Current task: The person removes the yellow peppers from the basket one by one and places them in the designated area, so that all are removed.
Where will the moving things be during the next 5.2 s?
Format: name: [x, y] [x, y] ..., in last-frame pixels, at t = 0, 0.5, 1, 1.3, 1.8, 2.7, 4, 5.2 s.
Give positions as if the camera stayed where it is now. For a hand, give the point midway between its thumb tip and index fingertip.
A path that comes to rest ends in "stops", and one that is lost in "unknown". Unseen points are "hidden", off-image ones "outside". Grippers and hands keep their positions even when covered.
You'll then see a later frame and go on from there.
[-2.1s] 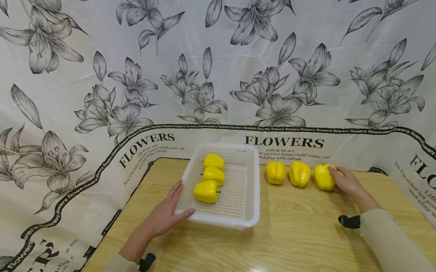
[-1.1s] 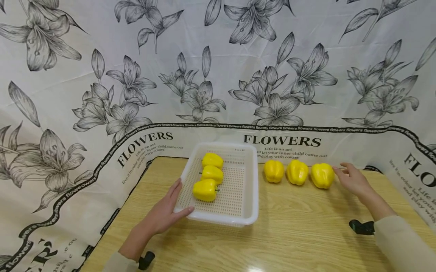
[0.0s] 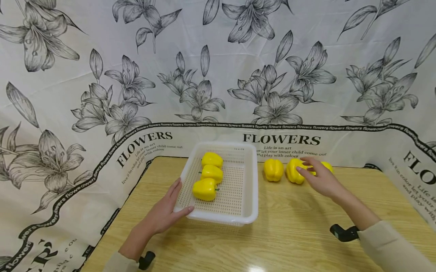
yellow bell pepper: [204, 190] [204, 190] [204, 190] [204, 190] [204, 190] [204, 189] [194, 199] [223, 183]
right hand: [304, 162] [285, 168] [259, 176] [248, 178] [225, 188] [212, 192] [200, 196] [231, 174]

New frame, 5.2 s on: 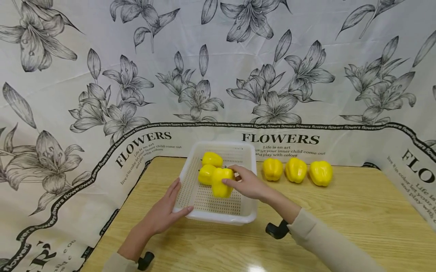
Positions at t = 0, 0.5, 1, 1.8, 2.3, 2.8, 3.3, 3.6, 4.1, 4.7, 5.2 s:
yellow bell pepper: [222, 183] [243, 181] [255, 178] [270, 184] [273, 194] stops
right hand: [231, 174] [253, 170] [265, 168] [282, 175] [284, 183] [285, 182] [286, 183] [289, 180] [285, 173] [261, 167] [235, 168]

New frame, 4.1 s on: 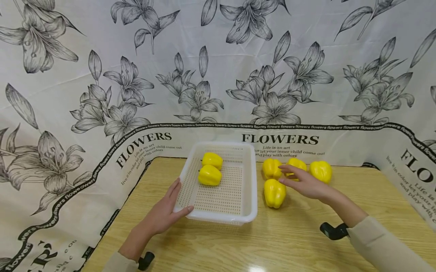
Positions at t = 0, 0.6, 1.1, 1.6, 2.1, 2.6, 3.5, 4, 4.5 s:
yellow bell pepper: [210, 175] [210, 175] [210, 175] [210, 175] [209, 175] [209, 184] [203, 174] [214, 172] [232, 175]
right hand: [285, 173] [260, 167] [235, 168] [215, 167] [211, 172] [210, 180] [214, 167] [226, 165] [243, 167]

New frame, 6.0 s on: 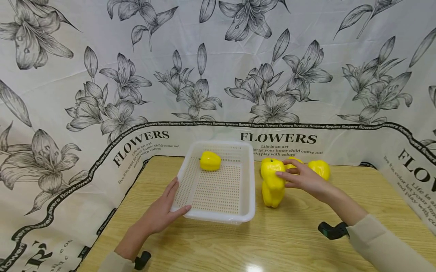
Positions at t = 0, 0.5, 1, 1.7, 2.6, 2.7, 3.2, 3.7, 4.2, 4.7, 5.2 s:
yellow bell pepper: [273, 175] [292, 179] [299, 189] [300, 193] stops
right hand: [285, 167] [303, 172] [311, 182] [313, 185] [311, 187] [312, 186] [313, 192] [318, 188] [308, 170] [267, 160] [224, 150]

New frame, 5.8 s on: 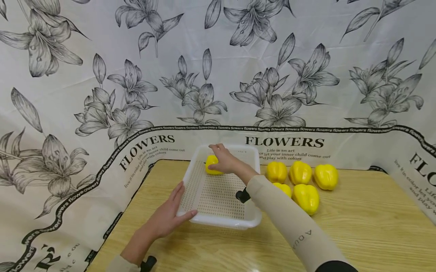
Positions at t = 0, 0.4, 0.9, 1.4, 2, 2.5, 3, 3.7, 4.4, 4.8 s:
yellow bell pepper: [215, 165] [215, 164] [214, 164] [211, 168] [211, 169] [213, 161] [221, 159] [239, 167] [260, 175] [276, 176]
right hand: [215, 155] [218, 158] [221, 162] [220, 165] [221, 168] [224, 162] [231, 162] [251, 168] [275, 174] [292, 175]

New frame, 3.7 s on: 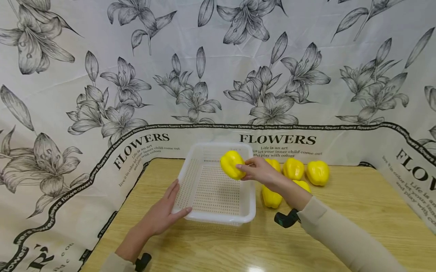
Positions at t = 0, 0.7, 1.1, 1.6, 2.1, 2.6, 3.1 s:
yellow bell pepper: [233, 165] [254, 172] [269, 173] [296, 173] [317, 181] [325, 191] [327, 199]
right hand: [245, 166] [268, 171] [285, 172] [313, 172] [332, 180] [341, 190] [340, 201]

